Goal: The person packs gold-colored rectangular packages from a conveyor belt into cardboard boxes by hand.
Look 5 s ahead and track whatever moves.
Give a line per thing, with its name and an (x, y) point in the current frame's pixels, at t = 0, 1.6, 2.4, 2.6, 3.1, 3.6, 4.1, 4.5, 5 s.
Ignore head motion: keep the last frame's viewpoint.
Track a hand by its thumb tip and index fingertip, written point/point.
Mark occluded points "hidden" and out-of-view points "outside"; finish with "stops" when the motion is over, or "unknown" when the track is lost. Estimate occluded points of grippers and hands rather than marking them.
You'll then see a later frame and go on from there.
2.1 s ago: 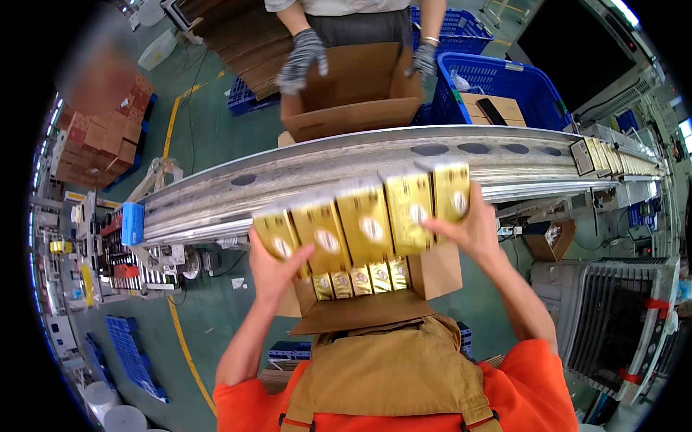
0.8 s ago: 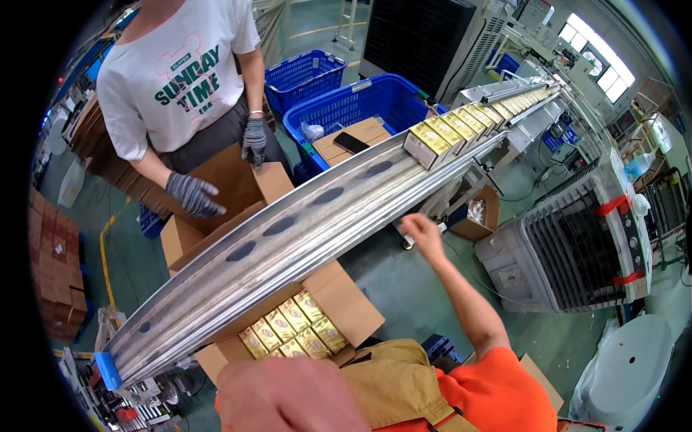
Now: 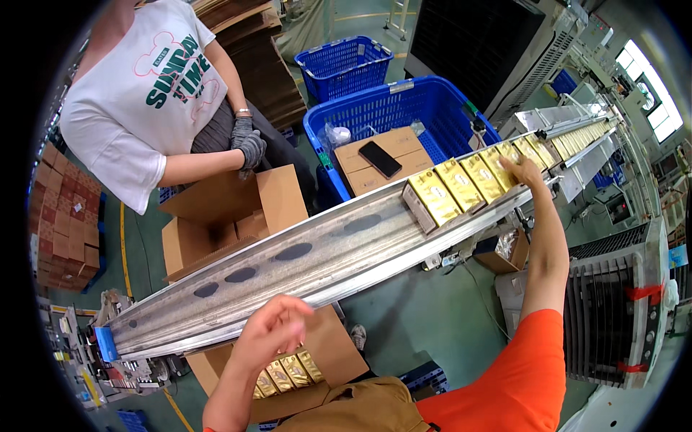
row of five gold packages: (467, 184) (261, 347) (267, 341) stops
row of five gold packages: (537, 150) (537, 150) (537, 150) (468, 179) (405, 203) (247, 270) (291, 369) (279, 375) (286, 377)
left hand: (298, 327)/(305, 318) (261, 369)/(240, 352) (286, 284)/(284, 277) (285, 291)/(281, 282) (279, 272)/(276, 262) (190, 321)/(174, 304) (243, 396)/(227, 380) (247, 390)/(240, 370) (265, 303)/(262, 303)
right hand: (501, 161)/(518, 162) (291, 365)/(285, 338) (505, 187)/(516, 183) (504, 156)/(520, 154) (442, 185)/(470, 177) (247, 291)/(273, 249) (304, 379)/(313, 361) (283, 383)/(274, 358) (356, 305)/(369, 296)

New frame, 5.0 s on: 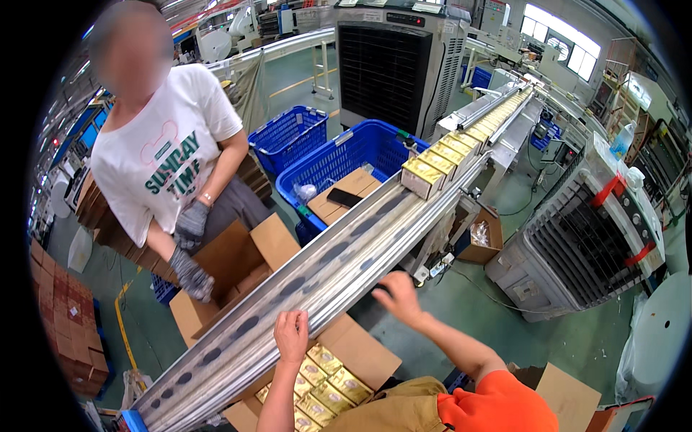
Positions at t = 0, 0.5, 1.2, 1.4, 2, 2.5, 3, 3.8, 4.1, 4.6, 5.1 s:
row of five gold packages: (441, 161) (435, 172) (397, 205) (332, 259) (300, 395) (306, 385) (308, 385) hidden hidden hidden hidden
brown cardboard box: (316, 383) (316, 383) (316, 383) (316, 383) (316, 383) (316, 383) (331, 392) (351, 362) (339, 360) outside outside
left hand: (304, 317)/(301, 320) (317, 311)/(314, 320) (317, 290)/(317, 294) (299, 284)/(285, 289) (295, 421)/(264, 418) (274, 411)/(255, 411) outside (311, 402)/(299, 401) (298, 401)/(309, 396) outside unknown
right hand: (378, 293)/(384, 281) (452, 150)/(464, 146) (422, 179)/(437, 170) (365, 235)/(373, 218) (348, 382)/(350, 349) (348, 346)/(361, 321) (345, 405)/(337, 390) (376, 325)/(373, 315) (364, 320)/(369, 318) outside outside

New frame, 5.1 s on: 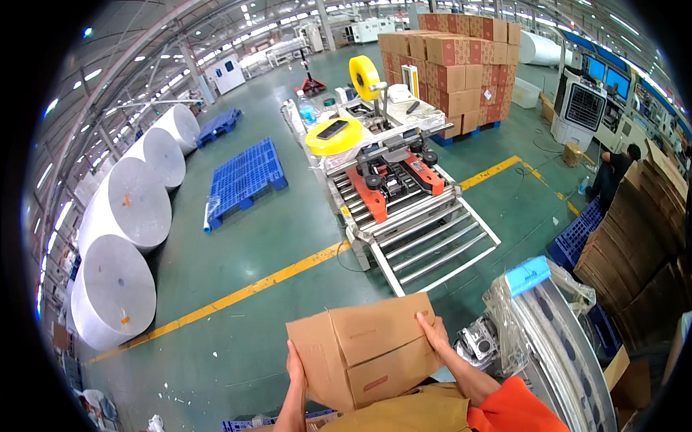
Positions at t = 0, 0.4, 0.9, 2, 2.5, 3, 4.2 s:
brown cardboard box: (365, 351) (419, 274) (445, 242) hidden hidden hidden hidden
left hand: (289, 344)/(303, 344) (367, 228)/(369, 242) (435, 193)/(441, 194) (423, 269)/(432, 263) (459, 418)/(474, 421) outside outside
right hand: (419, 317)/(431, 322) (469, 262)/(474, 278) (468, 246)/(470, 269) (439, 307)/(445, 314) unknown

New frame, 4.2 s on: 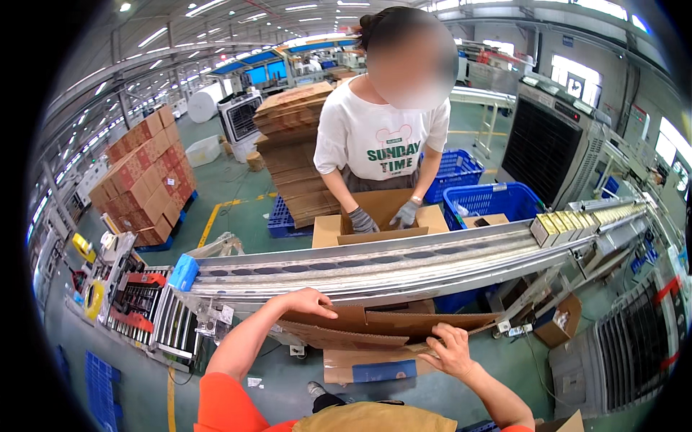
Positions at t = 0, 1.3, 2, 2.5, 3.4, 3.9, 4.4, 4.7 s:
brown cardboard box: (381, 326) (398, 358) (351, 346) (368, 341) (371, 352) stops
left hand: (333, 320)/(327, 310) (385, 382)/(384, 366) (286, 344)/(300, 346) (318, 331)/(314, 331) (298, 341)/(298, 352) (332, 348)/(314, 336) (335, 350)/(322, 331) unknown
right hand: (423, 355)/(430, 340) (443, 343)/(435, 345) (397, 349)/(400, 336) (378, 336)/(385, 308) (419, 332)/(426, 336) (424, 342)/(430, 344) stops

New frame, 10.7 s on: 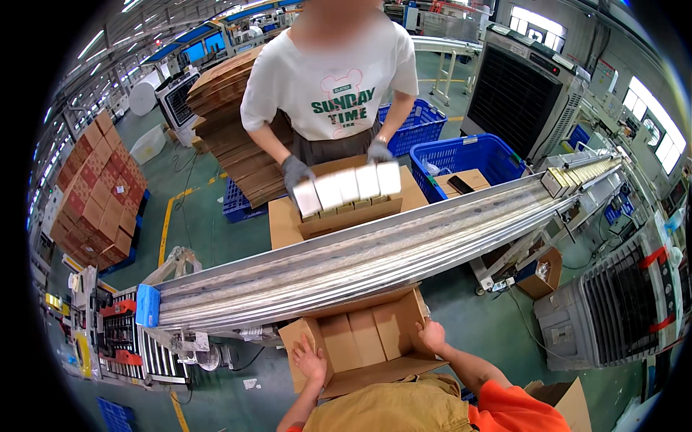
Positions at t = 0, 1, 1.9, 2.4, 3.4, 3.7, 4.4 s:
left hand: (320, 352)/(300, 335) (321, 352)/(301, 335) (321, 351)/(302, 335) (321, 351)/(302, 335) (310, 351)/(294, 335) (306, 354)/(287, 337) (304, 354)/(295, 349)
right hand: (417, 324)/(424, 325) (417, 325)/(425, 325) (417, 325)/(426, 324) (418, 324)/(426, 324) (409, 326)/(420, 326) (464, 277)/(465, 279) (536, 192)/(542, 193)

